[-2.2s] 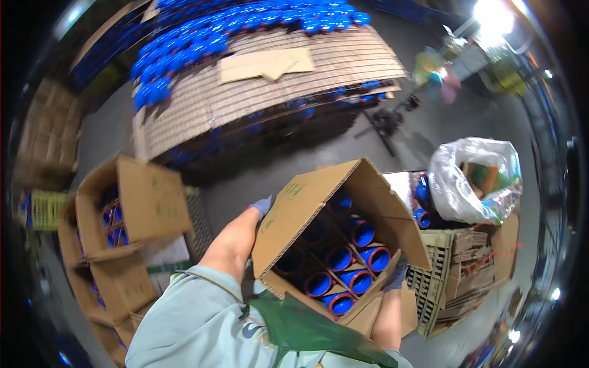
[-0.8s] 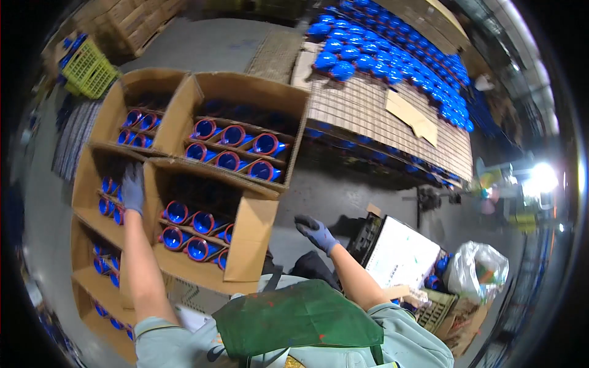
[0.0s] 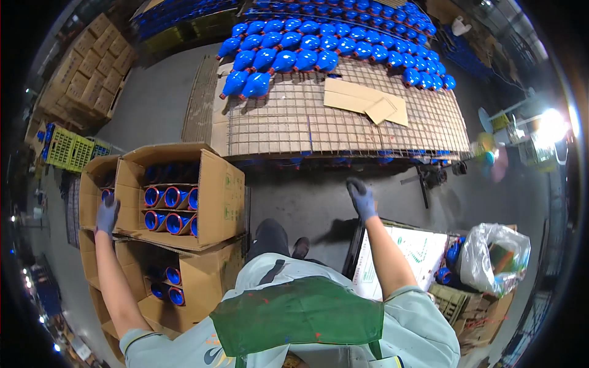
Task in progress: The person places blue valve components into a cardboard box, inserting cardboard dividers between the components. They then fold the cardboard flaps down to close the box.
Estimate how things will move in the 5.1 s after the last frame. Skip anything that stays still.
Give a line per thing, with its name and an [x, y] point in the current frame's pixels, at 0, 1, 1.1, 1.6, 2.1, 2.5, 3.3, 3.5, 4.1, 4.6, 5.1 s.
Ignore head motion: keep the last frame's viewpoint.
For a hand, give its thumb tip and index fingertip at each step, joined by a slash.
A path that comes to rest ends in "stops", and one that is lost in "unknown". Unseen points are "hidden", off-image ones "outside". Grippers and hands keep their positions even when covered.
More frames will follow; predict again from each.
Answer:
cardboard carton with green print: [201, 101] [211, 112] [208, 110] [159, 12] [373, 52] [481, 261] [443, 299] [448, 297] [457, 271] [445, 280] [444, 281]
left hand: [118, 201]/[115, 201] [190, 135]/[174, 138] [184, 145]/[175, 143] [118, 65]/[116, 63] [198, 76]/[200, 67] [397, 156]/[409, 143] [411, 283]/[419, 270] [415, 262]/[415, 251] [461, 261]/[470, 259] [481, 255]/[501, 247] [450, 228]/[465, 226]
right hand: [349, 187]/[350, 180] [286, 117]/[293, 102] [285, 115]/[291, 100] [281, 116]/[290, 102] [445, 138]/[435, 133] [468, 333]/[474, 321] [440, 331]/[448, 331] [461, 339]/[475, 341] [407, 302]/[440, 305] [409, 290]/[418, 275] [435, 338]/[440, 327]

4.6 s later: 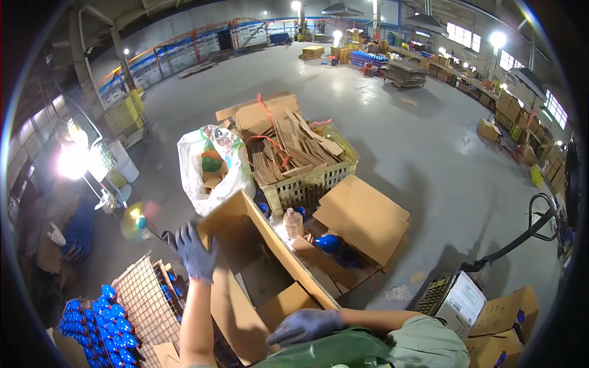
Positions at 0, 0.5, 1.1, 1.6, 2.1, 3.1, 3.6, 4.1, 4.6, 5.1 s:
cardboard carton with green print: [258, 276] [257, 280] [230, 301] [262, 284] [266, 270] [256, 275] [246, 239] [261, 255] [261, 267] [266, 255]
left hand: [212, 239]/[190, 221] [213, 296]/[201, 280] [214, 295]/[195, 281] [261, 280]/[240, 262] [286, 272]/[282, 268] [213, 282]/[199, 270] [225, 336]/[220, 323] [252, 305]/[247, 298] [239, 301]/[215, 288] [247, 298]/[240, 289]
right hand: [288, 345]/[271, 342] [315, 281]/[301, 281] [250, 306]/[253, 304] [274, 323]/[256, 321] [269, 232]/[274, 230] [281, 237]/[279, 224] [319, 237]/[302, 238] [301, 311]/[284, 293] [314, 342]/[303, 328] [298, 310]/[292, 304]

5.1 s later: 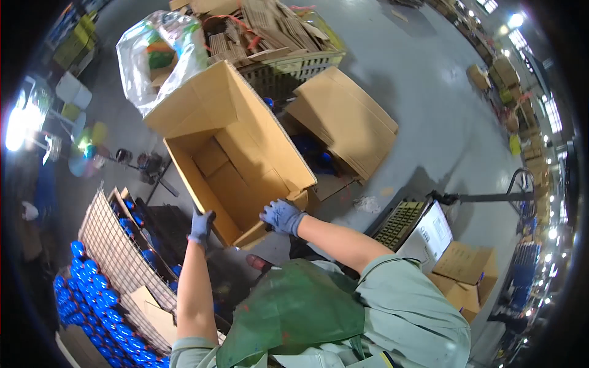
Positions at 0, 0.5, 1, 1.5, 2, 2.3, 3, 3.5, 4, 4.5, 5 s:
cardboard carton with green print: [232, 158] [232, 189] [236, 199] [246, 179] [229, 177] [235, 187] stops
cardboard liner sheet: [344, 120] [351, 117] [268, 118] [241, 180] stops
blue valve body with red ends: [108, 297] [108, 297] [108, 297] [108, 297] [114, 298] [122, 292] [252, 217] hidden hidden hidden [252, 222]
blue valve body with red ends: hidden hidden hidden outside outside outside outside outside outside [217, 267] [270, 203]
blue valve body with red ends: hidden hidden hidden outside outside outside outside outside outside [243, 360] [230, 339]
left hand: [213, 212]/[205, 201] [218, 243]/[196, 230] [229, 235]/[200, 231] [241, 232]/[214, 225] [119, 299]/[119, 304] [129, 302]/[133, 299] [209, 286]/[202, 275] outside outside outside/[233, 358] [211, 353]/[216, 333]
right hand: [272, 226]/[265, 218] [339, 154]/[350, 131] [353, 196]/[356, 168] [229, 234]/[212, 215] [223, 246]/[217, 239] [218, 251]/[210, 243] [263, 219]/[251, 208] [222, 203]/[212, 194] [208, 357]/[216, 355] [229, 261]/[222, 242] [282, 207]/[265, 192]

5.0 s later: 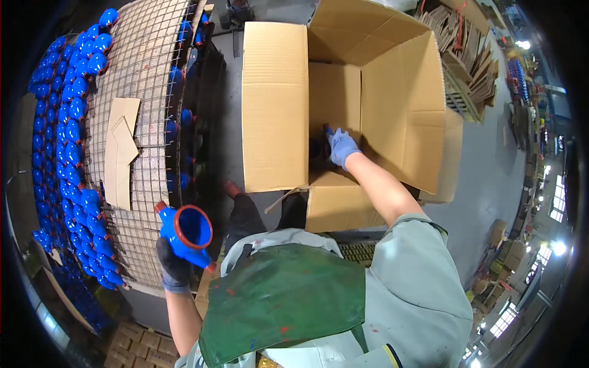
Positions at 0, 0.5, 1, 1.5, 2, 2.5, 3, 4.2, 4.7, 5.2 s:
cardboard carton with green print: [342, 115] [342, 115] [345, 112] [345, 107] [348, 99] stops
cardboard divider sheet: [451, 156] [451, 156] [451, 156] [437, 153] [436, 157] [482, 166] [399, 113] hidden [366, 103] [366, 103]
cardboard divider sheet: hidden hidden hidden hidden hidden [478, 162] [213, 37] [367, 104] [331, 106] [331, 84]
blue valve body with red ends: [186, 235] [356, 130] [334, 142] [352, 147] stops
small cardboard spacer: [124, 141] [124, 141] [124, 141] [124, 141] [124, 141] [124, 141] [124, 141] [124, 141] [124, 141] [124, 105]
left hand: [157, 239]/[178, 217] [339, 173]/[334, 136] [316, 198]/[320, 182] [301, 189]/[306, 172] [297, 186]/[302, 168] [338, 133]/[350, 126] [170, 91]/[182, 84] [298, 167]/[293, 125] [259, 136]/[260, 118] [142, 116]/[116, 108]
right hand: [333, 155]/[331, 130] [368, 136]/[366, 108] [346, 143]/[349, 134] [410, 183]/[429, 168] [409, 185]/[421, 180] [452, 242]/[462, 237] [399, 173]/[403, 171] [374, 166]/[380, 168] [331, 154]/[337, 157] [332, 130]/[346, 108]

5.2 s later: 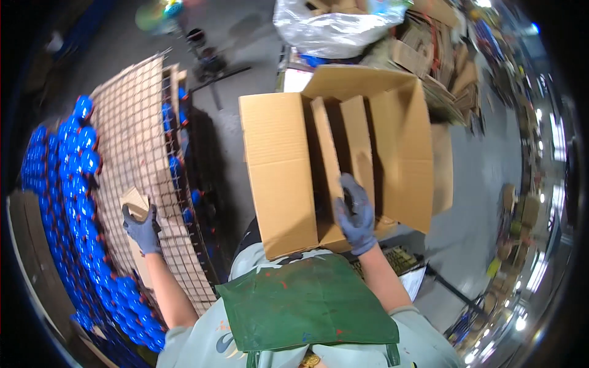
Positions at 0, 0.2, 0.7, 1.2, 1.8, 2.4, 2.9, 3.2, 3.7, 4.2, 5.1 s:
cardboard divider sheet: [327, 156] [341, 155] stops
small cardboard spacer: [135, 202] [258, 165] [361, 219] [350, 230] [356, 226] hidden hidden hidden hidden hidden hidden
bunch of small cardboard spacers: hidden hidden hidden [329, 10] [346, 7] [275, 185] [282, 218] [304, 221] [267, 229] [302, 214] [279, 227]
left hand: [156, 209]/[127, 205] [262, 195]/[233, 148] [335, 16]/[341, 9] [338, 10]/[324, 3] [341, 1]/outside [330, 238]/[321, 201] [331, 237]/[315, 219] [315, 173]/[315, 170] [329, 191]/[325, 181] [358, 191]/[345, 190] [358, 173]/[357, 163]
right hand: [336, 206]/[344, 181] [293, 216]/[301, 179] [353, 218]/[364, 207] [342, 229]/[353, 219] [345, 222]/[356, 210] [333, 219]/[331, 218] [354, 227]/[336, 220] [359, 218]/[343, 207] [331, 209]/[318, 210] [364, 215]/[361, 206] [349, 218]/[338, 206]

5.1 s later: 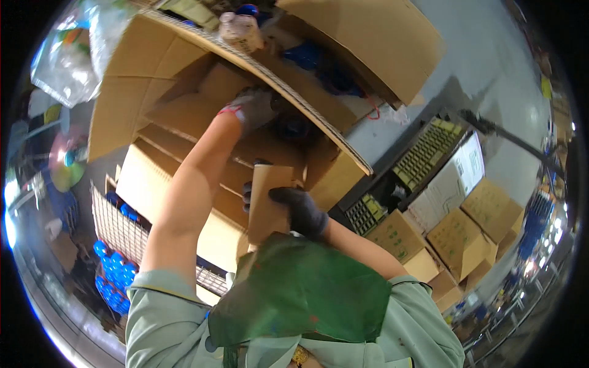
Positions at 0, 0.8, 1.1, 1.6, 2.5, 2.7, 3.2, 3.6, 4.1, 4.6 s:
blue valve body with red ends: hidden [151, 289] [153, 288] [155, 254] [193, 241] [193, 210] hidden hidden hidden [204, 165]
blue valve body with red ends: hidden hidden hidden hidden hidden hidden hidden [215, 314] [175, 285] [225, 113]
bunch of small cardboard spacers: [270, 202] [193, 285] stops
left hand: [277, 108]/[274, 94] [176, 290]/[173, 289] [156, 284]/[159, 285] [171, 269]/[186, 256] [284, 156]/[279, 149] [287, 150]/[284, 142] [282, 206]/[278, 189] [222, 315]/[225, 324] [188, 302]/[201, 299] [279, 108]/[279, 104]
right hand: [273, 189]/[255, 184] [208, 202]/[188, 195] [214, 193]/[193, 188] [178, 237]/[163, 204] [226, 239]/[176, 207] [206, 196]/[170, 164] [226, 122]/[222, 130] [210, 196]/[188, 185] [203, 242]/[173, 226] [214, 99]/[212, 75]

